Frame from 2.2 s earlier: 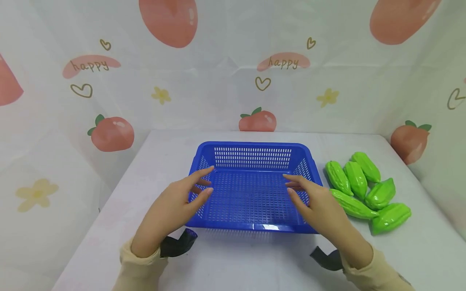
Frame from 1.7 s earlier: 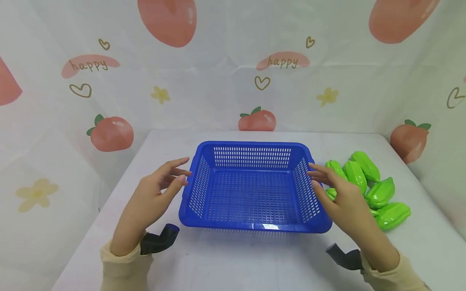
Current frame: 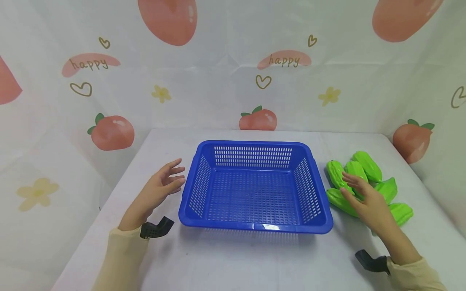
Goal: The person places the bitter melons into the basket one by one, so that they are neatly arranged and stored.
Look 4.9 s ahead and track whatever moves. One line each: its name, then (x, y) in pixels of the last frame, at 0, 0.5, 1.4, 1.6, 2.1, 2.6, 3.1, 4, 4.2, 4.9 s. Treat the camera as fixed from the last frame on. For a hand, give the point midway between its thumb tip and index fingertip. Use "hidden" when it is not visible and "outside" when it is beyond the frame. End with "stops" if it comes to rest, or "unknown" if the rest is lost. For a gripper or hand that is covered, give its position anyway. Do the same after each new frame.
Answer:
green bitter melon: (346, 203) (346, 203) (346, 203) (347, 203) (345, 206) (344, 208) (343, 208) (352, 186) (351, 173) (302, 148)
left hand: (180, 169) (186, 174) stops
right hand: (342, 183) (344, 189) (344, 195) (344, 195) (343, 197) (342, 199) (341, 200) (352, 174) (352, 160) (304, 133)

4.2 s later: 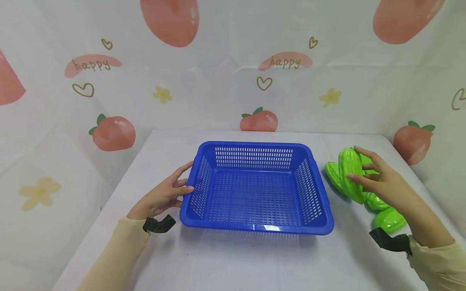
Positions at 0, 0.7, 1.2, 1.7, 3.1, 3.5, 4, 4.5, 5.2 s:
green bitter melon: (352, 175) (302, 150) (255, 160) (235, 171) (218, 177) (216, 179) stops
right hand: (353, 162) (304, 134) (253, 146) (232, 160) (217, 168) stops

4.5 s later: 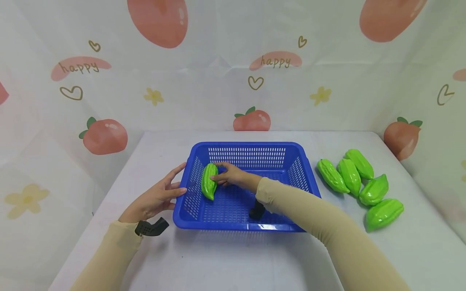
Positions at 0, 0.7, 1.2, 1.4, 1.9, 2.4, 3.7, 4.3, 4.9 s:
right hand: (209, 172) (209, 172) (209, 172) (209, 172) (209, 172) (209, 172) (210, 172) (210, 172) (216, 162)

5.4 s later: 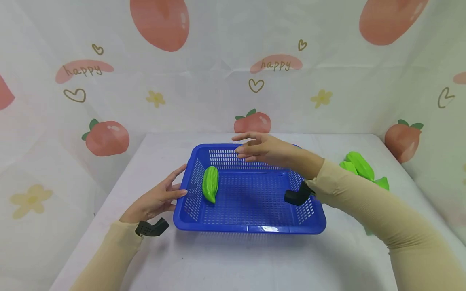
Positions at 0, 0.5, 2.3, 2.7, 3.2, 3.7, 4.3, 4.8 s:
green bitter melon: (331, 177) (331, 177) (329, 182) (328, 185) (328, 182) (334, 166) (330, 136) (298, 136)
right hand: (235, 147) (297, 118) (322, 169) (320, 175) (321, 171) (331, 154) (333, 123) (301, 121)

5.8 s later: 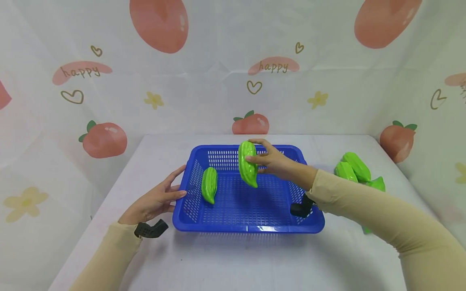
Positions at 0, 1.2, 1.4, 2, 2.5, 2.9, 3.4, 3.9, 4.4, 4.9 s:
green bitter melon: (248, 163) (231, 185) (230, 184) (228, 185) stops
right hand: (246, 150) (230, 173) (230, 173) (227, 173) stops

